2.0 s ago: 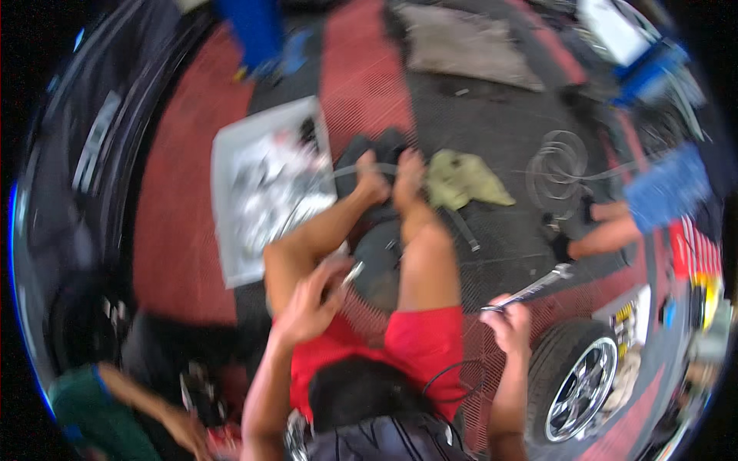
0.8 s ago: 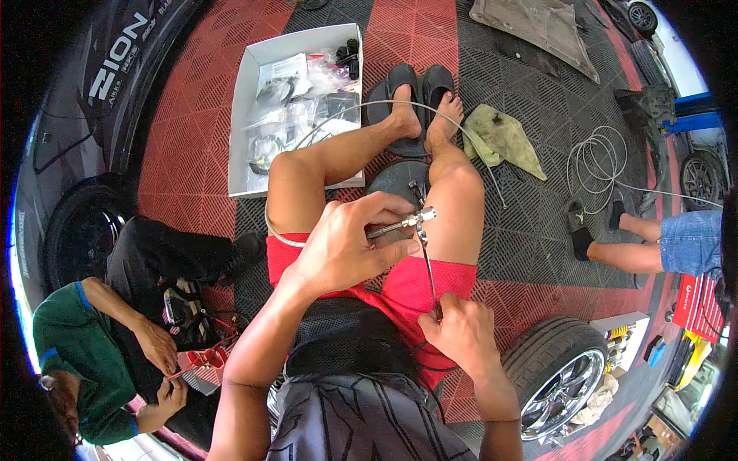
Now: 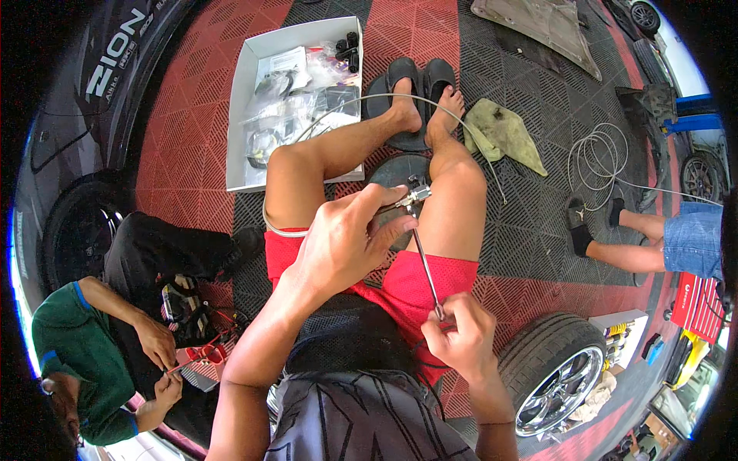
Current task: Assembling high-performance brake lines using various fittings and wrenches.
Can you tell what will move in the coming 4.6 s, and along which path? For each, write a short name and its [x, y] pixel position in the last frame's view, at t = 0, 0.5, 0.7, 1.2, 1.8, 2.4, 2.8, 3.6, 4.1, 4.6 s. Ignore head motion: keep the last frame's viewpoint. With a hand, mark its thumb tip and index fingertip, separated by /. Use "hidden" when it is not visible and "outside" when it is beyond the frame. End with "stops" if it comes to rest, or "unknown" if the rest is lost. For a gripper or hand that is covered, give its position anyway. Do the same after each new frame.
silver combination wrench: [426, 265] [429, 267] [427, 268] [427, 289] [425, 308] [424, 312] [418, 317] [422, 326] [424, 312] [426, 317]
braided steel brake line with end fitting: [319, 118] [316, 118] [315, 118] [325, 114] [310, 122] [303, 126] [300, 126] [248, 182] [246, 191] [248, 191]
left hand: [412, 224]/[397, 191] [410, 224]/[404, 186] [419, 238]/[411, 207] [424, 254]/[415, 240] [423, 291]/[416, 262] [421, 292]/[412, 251] [419, 300]/[413, 251] [430, 297]/[428, 250] [426, 288]/[422, 243] [431, 289]/[426, 246]
right hand: [436, 315]/[447, 314] [437, 317]/[448, 318] [428, 304]/[441, 307] [449, 263]/[454, 237] [431, 280]/[431, 262] [435, 281]/[435, 268] [429, 290]/[443, 279] [440, 283]/[450, 268] [434, 273]/[432, 256] [438, 274]/[438, 261]

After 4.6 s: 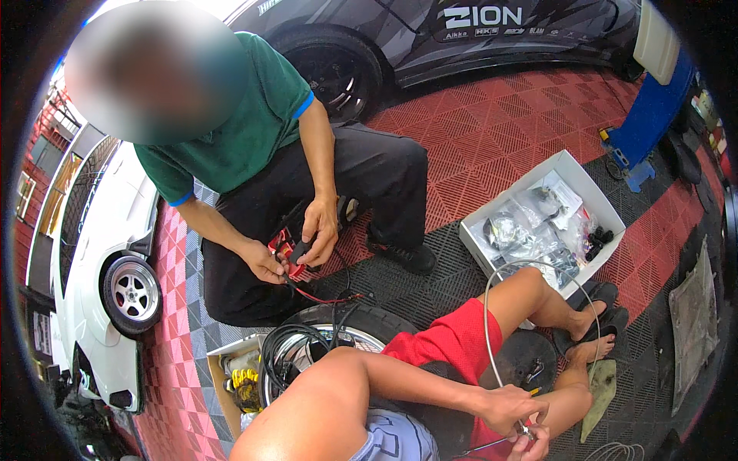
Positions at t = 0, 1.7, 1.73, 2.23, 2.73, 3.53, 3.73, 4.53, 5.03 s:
braided steel brake line with end fitting: [505, 266] [498, 265] [498, 265] [500, 269] [503, 272] [626, 324] [607, 309] [489, 282] [481, 276]
left hand: [509, 437]/[537, 415] [513, 427]/[540, 403] [513, 427]/[540, 403] [514, 424]/[540, 399] [507, 426]/[537, 402] [499, 424]/[521, 398] [515, 418]/[533, 395] [502, 434]/[520, 409] [570, 368]/[578, 349]
right hand: [525, 434]/[531, 428] [527, 422]/[541, 411] [526, 422]/[540, 411] [524, 421]/[537, 410] [558, 435]/[603, 413] [607, 338]/[614, 337] [612, 338]/[619, 337] [649, 308]/[664, 299] [603, 298]/[608, 284]

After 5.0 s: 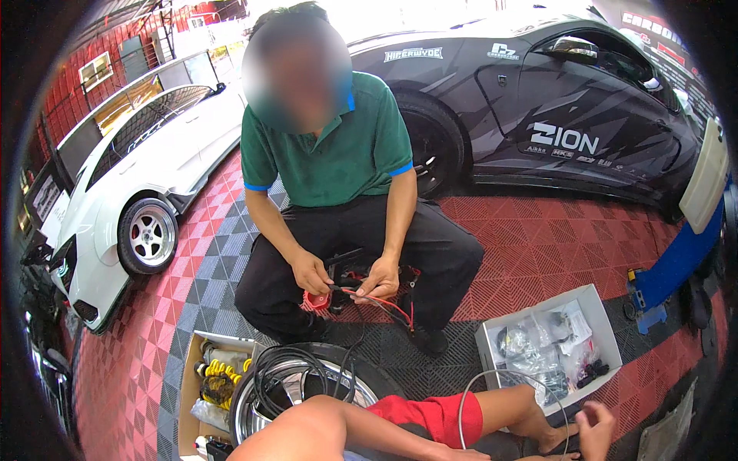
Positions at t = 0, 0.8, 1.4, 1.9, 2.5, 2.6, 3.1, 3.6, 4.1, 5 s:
braided steel brake line with end fitting: [490, 371] [497, 372] [500, 372] [499, 371] [500, 371] [499, 372] [506, 371] [543, 381] [530, 377] [515, 375]
left hand: outside/[548, 450] outside outside outside outside outside outside outside outside outside
right hand: [583, 413]/[590, 403] [553, 446]/[550, 445] [552, 457]/[549, 455] outside outside outside outside outside outside outside

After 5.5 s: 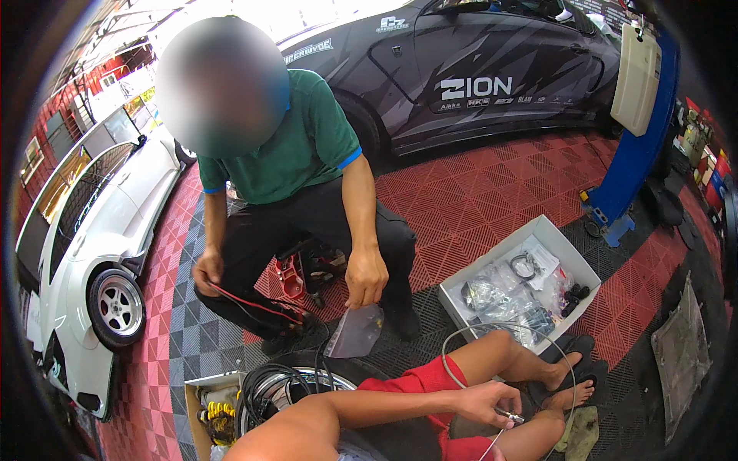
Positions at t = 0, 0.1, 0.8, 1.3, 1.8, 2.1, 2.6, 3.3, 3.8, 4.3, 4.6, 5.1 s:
silver combination wrench: [492, 445] [492, 446] [482, 453] outside outside outside [502, 457] [494, 447] [493, 440] [487, 439] [470, 441] [452, 452]
braided steel brake line with end fitting: [479, 326] [479, 327] [525, 331] [536, 337] [539, 340] [538, 338] [538, 335] [542, 337] [545, 338] [549, 339] [549, 341] [563, 363]
left hand: [509, 427]/[514, 412] [509, 427]/[514, 412] [496, 416]/[506, 407] [498, 420]/[508, 412] [500, 421]/[515, 403] [494, 422]/[514, 406] [493, 419]/[512, 404] [488, 431]/[513, 412] [492, 442]/[502, 415] [494, 440]/[505, 416] [486, 438]/[496, 422] [484, 444]/[492, 434]
right hand: outside/[492, 447] outside/[492, 448] outside outside outside outside outside [471, 452]/[494, 442] [474, 442]/[499, 428] [468, 441]/[490, 431] [451, 441]/[469, 436] [418, 457]/[435, 453]

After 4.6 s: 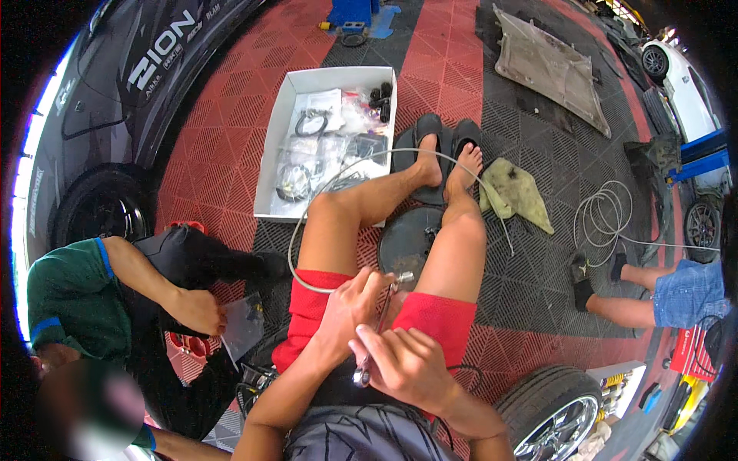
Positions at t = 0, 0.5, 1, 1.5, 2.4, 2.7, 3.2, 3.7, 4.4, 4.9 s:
silver combination wrench: [376, 331] [376, 354] [395, 379] [407, 394] [390, 375] [373, 378] [343, 362] [346, 335] [364, 316] [372, 310]
braided steel brake line with end fitting: [348, 167] [382, 170] [405, 188] [397, 194] [409, 154] [389, 161] [343, 138] [312, 127] [323, 137] [313, 142]
left hand: [399, 302]/[389, 282] [402, 310]/[398, 295] [417, 323]/[420, 306] [427, 331]/[425, 310] [434, 330]/[443, 310] [428, 334]/[434, 314] [395, 303]/[401, 287] [383, 284]/[383, 273] [387, 275]/[374, 253] [387, 274]/[370, 254]
right hand: [360, 348]/[365, 331] [355, 387]/[361, 370] [360, 418]/[370, 392] [376, 431]/[384, 409] [345, 420]/[353, 392] [337, 415]/[347, 384] [382, 359]/[393, 337] [386, 312]/[397, 292] [353, 337]/[355, 316] [362, 322]/[361, 298]

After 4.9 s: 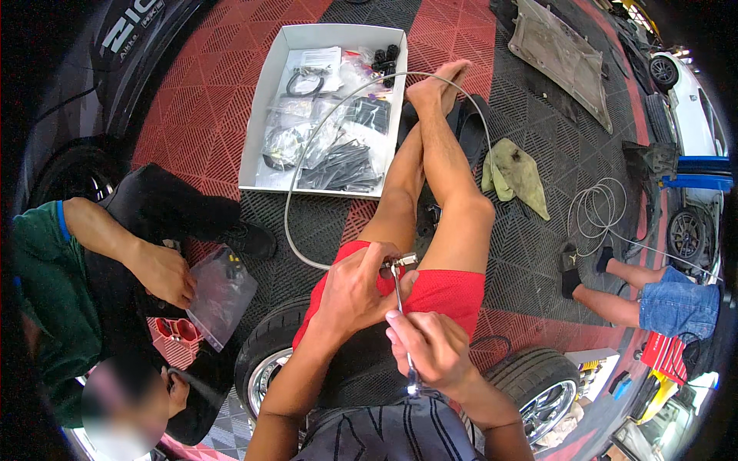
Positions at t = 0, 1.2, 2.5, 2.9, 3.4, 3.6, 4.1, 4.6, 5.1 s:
silver combination wrench: [404, 323] [407, 340] [394, 368] [392, 330] [397, 328] [397, 330] [403, 323] [409, 315] [421, 320]
braided steel brake line with end fitting: [330, 112] [287, 162] [280, 174] [308, 114] [330, 124] [327, 125] [330, 128] [338, 115] [345, 104]
left hand: [413, 276]/[396, 252] [431, 266]/[423, 246] [425, 267]/[411, 261] [407, 279]/[397, 258] [392, 281]/[393, 261] [393, 278]/[393, 260] [392, 278]/[392, 261] [391, 272]/[391, 259] [393, 268]/[393, 258]
right hand: [390, 333]/[394, 311] [388, 318]/[398, 307] [370, 355]/[381, 348] [374, 354]/[375, 346] stops

